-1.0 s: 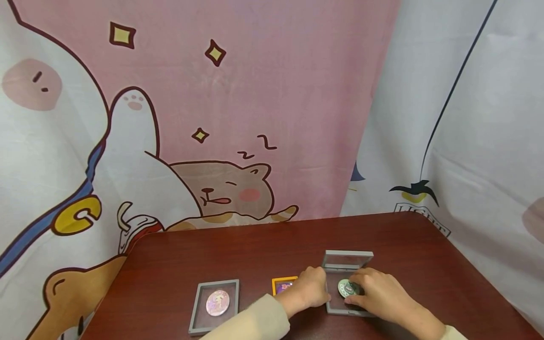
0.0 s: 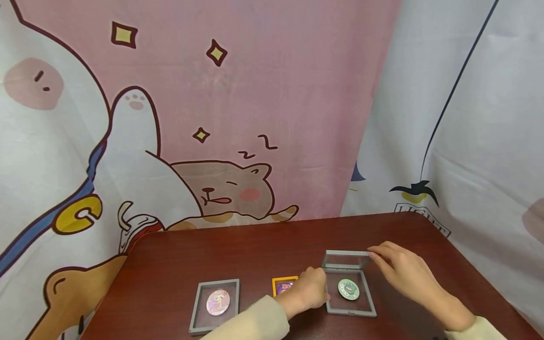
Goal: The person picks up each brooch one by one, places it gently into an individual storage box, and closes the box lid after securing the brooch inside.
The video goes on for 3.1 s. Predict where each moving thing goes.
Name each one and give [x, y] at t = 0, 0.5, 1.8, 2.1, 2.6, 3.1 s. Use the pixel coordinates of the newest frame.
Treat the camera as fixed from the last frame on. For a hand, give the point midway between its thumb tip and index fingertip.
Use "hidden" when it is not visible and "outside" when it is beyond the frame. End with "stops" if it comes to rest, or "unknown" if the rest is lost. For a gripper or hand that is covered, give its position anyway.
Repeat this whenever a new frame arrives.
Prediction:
right hand: [375, 255] [377, 268] [380, 311] stops

